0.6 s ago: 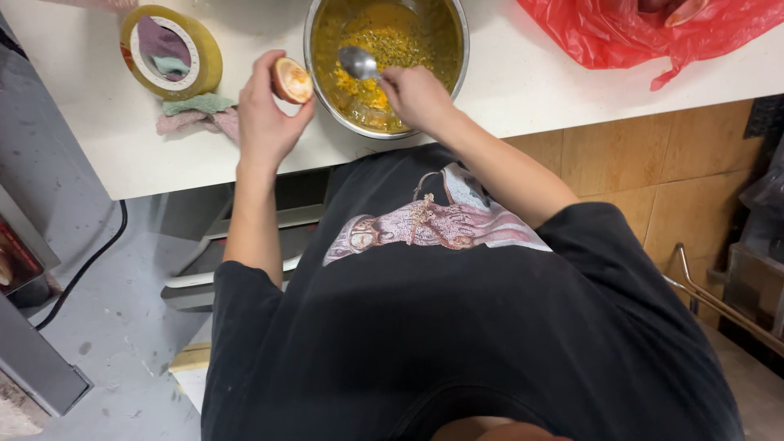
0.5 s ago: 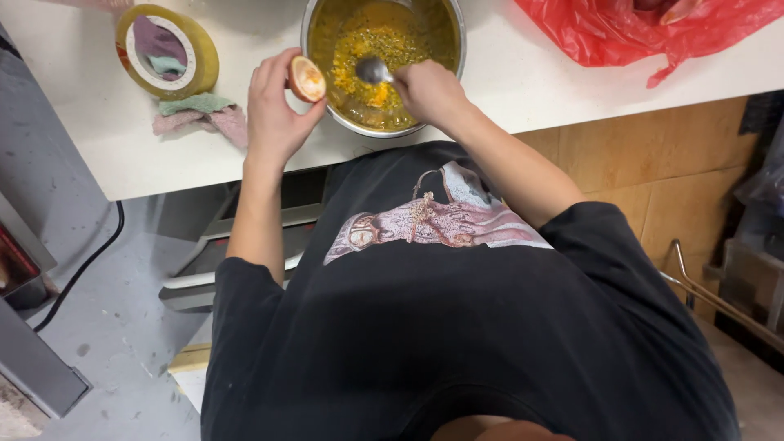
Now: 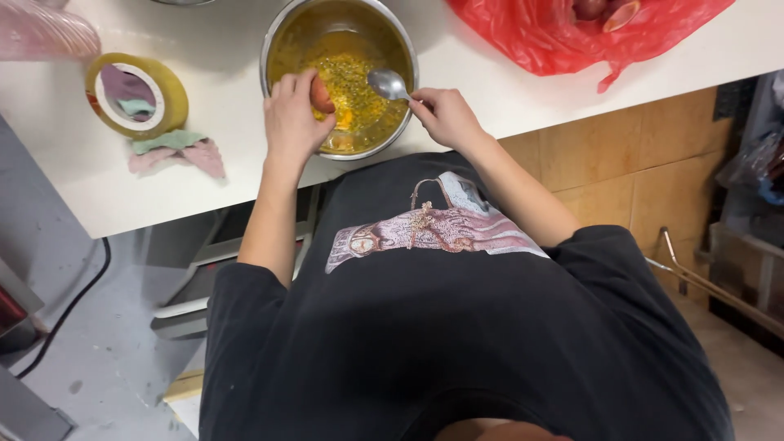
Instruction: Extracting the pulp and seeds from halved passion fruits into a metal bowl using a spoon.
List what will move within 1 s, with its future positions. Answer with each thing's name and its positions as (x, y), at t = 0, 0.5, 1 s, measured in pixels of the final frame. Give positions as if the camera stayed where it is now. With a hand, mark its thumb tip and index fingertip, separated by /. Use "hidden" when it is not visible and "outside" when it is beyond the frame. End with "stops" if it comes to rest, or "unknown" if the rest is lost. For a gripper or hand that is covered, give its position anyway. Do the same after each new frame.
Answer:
metal spoon: (397, 89) (455, 107) (468, 113)
empty passion fruit half shell: (320, 94) (497, 28) (612, 4)
left hand: (333, 113)/(317, 68) (512, 54)/(498, 1) outside
right hand: (411, 103)/(409, 102) (462, 116)/(459, 117) (481, 125)/(477, 125)

